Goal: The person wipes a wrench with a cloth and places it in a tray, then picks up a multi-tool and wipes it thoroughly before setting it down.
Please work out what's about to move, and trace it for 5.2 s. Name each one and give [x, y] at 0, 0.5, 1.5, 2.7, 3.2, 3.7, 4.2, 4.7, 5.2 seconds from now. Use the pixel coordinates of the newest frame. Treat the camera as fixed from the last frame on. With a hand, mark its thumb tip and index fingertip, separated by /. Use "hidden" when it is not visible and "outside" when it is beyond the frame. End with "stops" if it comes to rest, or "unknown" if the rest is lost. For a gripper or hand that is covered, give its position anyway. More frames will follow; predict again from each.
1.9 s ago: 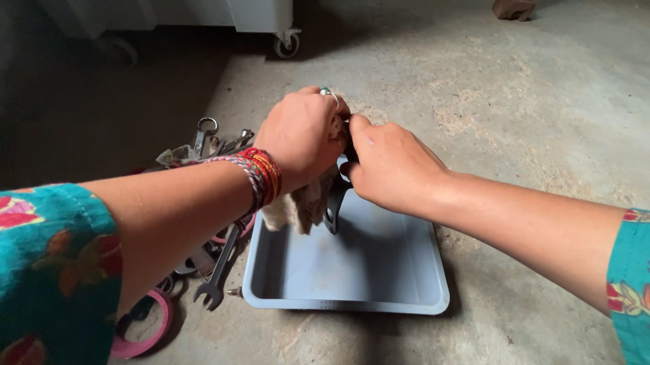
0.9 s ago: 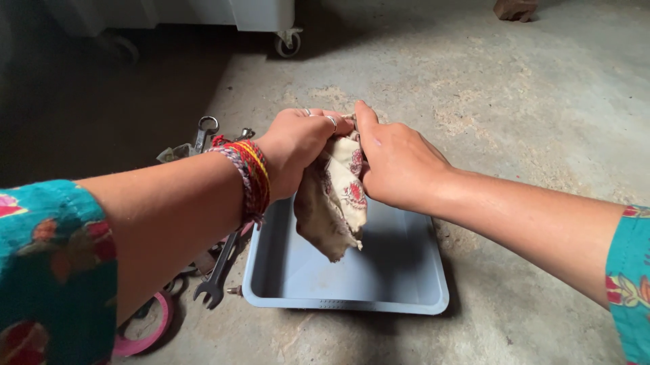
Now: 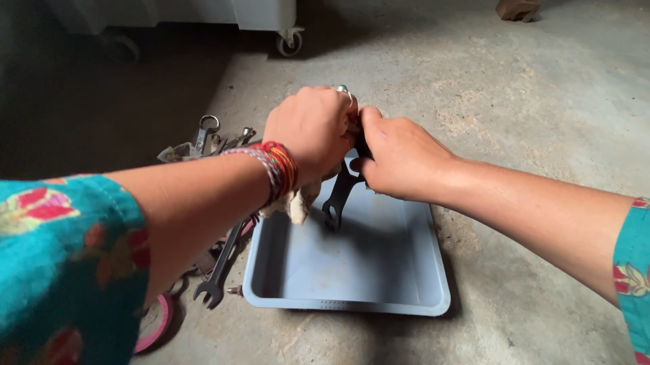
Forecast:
cream cloth with red print: [299, 203] [290, 213] [329, 198] [310, 205] [320, 198] [301, 199] [314, 209] [331, 219] [349, 188]
flat black multi-tool wrench: [349, 172] [350, 170] hidden [356, 150] [356, 147] [347, 168] [351, 154] [371, 152] [365, 141]
left hand: [347, 132]/[349, 123] [337, 133]/[335, 130] [346, 127]/[361, 139] [341, 132]/[338, 138] [337, 125]/[342, 142] [338, 129]/[339, 120] [364, 110]/[369, 128] [365, 130]/[357, 132] [318, 102]/[311, 112]
right hand: [364, 162]/[373, 127] [361, 163]/[370, 129] [374, 163]/[367, 126] [365, 157]/[344, 100] [354, 158]/[338, 91] [353, 156]/[347, 91] [356, 179]/[344, 126] [359, 176]/[359, 132] [368, 166]/[380, 153]

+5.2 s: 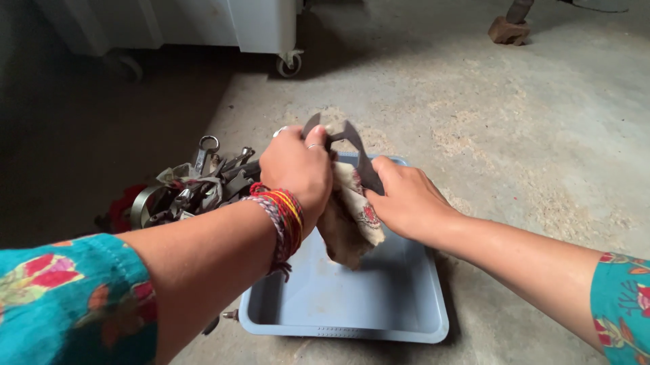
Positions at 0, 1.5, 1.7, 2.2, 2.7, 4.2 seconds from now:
cream cloth with red print: [348, 213] [269, 263] [271, 264] [302, 271] [322, 226] [332, 205]
flat black multi-tool wrench: [364, 167] [347, 211] [356, 219] [368, 209] [371, 212] [377, 207]
left hand: [318, 130]/[311, 138] [320, 182]/[294, 199] [329, 188]/[302, 200] [356, 218]/[360, 180] [318, 219]/[355, 190] [320, 207]/[337, 186]
right hand: [367, 191]/[379, 178] [344, 231]/[373, 241] [356, 240]/[384, 244] [366, 226]/[391, 222] [362, 233]/[371, 211] [364, 224]/[375, 221]

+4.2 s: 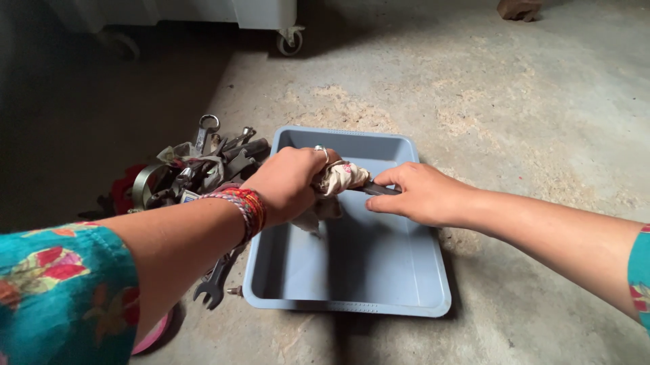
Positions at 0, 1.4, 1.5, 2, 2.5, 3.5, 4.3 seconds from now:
cream cloth with red print: [333, 188] [314, 183] [321, 185] [326, 187] [320, 192] [334, 190] [330, 188]
flat black multi-tool wrench: [380, 189] [370, 189] [370, 186] [374, 187] [370, 181] [392, 181] [394, 190]
left hand: [321, 190]/[338, 167] [314, 172]/[313, 156] [319, 159]/[322, 158] [320, 168]/[323, 169] [313, 165]/[315, 172] [337, 162]/[332, 146] [328, 160]/[342, 148]
right hand: [366, 206]/[378, 203] [370, 210]/[379, 210] [370, 208]/[382, 208] [377, 204]/[371, 181] [379, 197]/[392, 171] [394, 207]/[412, 204] [387, 203]/[408, 203]

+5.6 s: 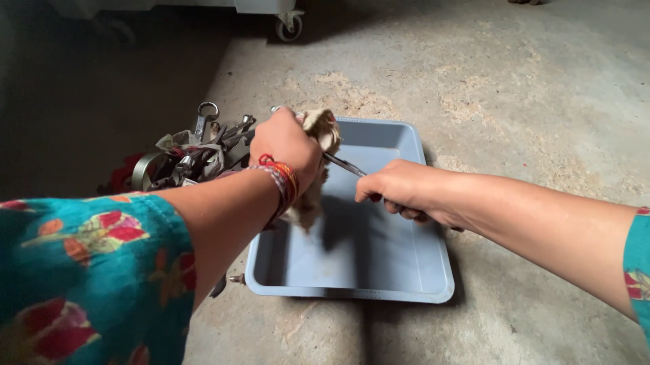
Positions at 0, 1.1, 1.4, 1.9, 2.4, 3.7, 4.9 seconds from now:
cream cloth with red print: [319, 157] [324, 156] [340, 156] [341, 155] [340, 166] [336, 127] [355, 162]
flat black multi-tool wrench: [364, 174] [367, 177] [370, 180] [376, 181] [375, 177] [374, 176] [371, 186]
left hand: [305, 139]/[293, 131] [323, 141]/[321, 139] [331, 164]/[329, 150] [337, 150]/[311, 119] [331, 177]/[322, 172] [339, 146]/[308, 114] [326, 173]/[324, 158]
right hand: [358, 195]/[379, 203] [353, 200]/[387, 184] [352, 203]/[388, 190] [360, 203]/[387, 189] [362, 204]/[392, 179] [363, 201]/[395, 187] [353, 204]/[383, 196]

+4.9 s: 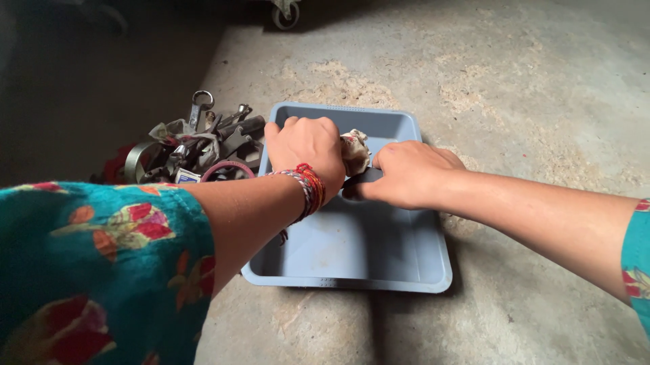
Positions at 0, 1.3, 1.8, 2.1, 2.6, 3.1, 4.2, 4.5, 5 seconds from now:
cream cloth with red print: [353, 152] [355, 159] [366, 156] [348, 195] [365, 168] [341, 159] [361, 174] [364, 167] [339, 132]
flat black multi-tool wrench: [370, 176] [377, 175] [386, 171] [384, 182] [375, 175] [365, 169] hidden hidden [360, 180]
left hand: [324, 163]/[322, 148] [364, 149]/[346, 150] [342, 176]/[355, 147] [347, 192]/[351, 185] [351, 167]/[331, 139] [357, 142]/[337, 145] [346, 185]/[350, 144] [354, 176]/[332, 157] [352, 160]/[322, 145]
right hand: [352, 195]/[382, 187] [370, 195]/[397, 193] [380, 192]/[390, 176] [374, 207]/[382, 186] [373, 189]/[395, 183] [362, 188]/[383, 175] [375, 199]/[389, 183] [379, 195]/[384, 181] [347, 195]/[373, 190]

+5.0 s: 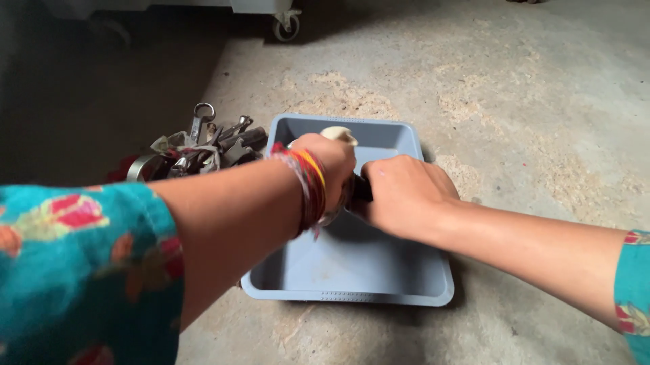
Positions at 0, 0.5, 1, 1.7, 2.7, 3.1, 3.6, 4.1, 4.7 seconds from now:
cream cloth with red print: [340, 142] [337, 212] [338, 199] [345, 164] [348, 189] [330, 225] [346, 209] [327, 193] [350, 208]
flat black multi-tool wrench: [361, 190] [376, 196] [378, 193] [359, 186] [376, 192] [367, 200] [368, 194] [366, 200] [374, 203]
left hand: [353, 169]/[323, 154] [333, 211]/[371, 173] [327, 198]/[362, 184] [349, 164]/[323, 157] [346, 212]/[350, 184] [322, 227]/[333, 220] [335, 208]/[339, 197] [316, 175]/[319, 180] [354, 192]/[345, 181]
right hand: [348, 204]/[374, 199] [365, 222]/[374, 199] [374, 212]/[373, 184] [343, 206]/[372, 191] [365, 218]/[364, 196] [364, 222]/[372, 191] [368, 213]/[382, 201] [361, 221]/[377, 200] [367, 220]/[402, 218]

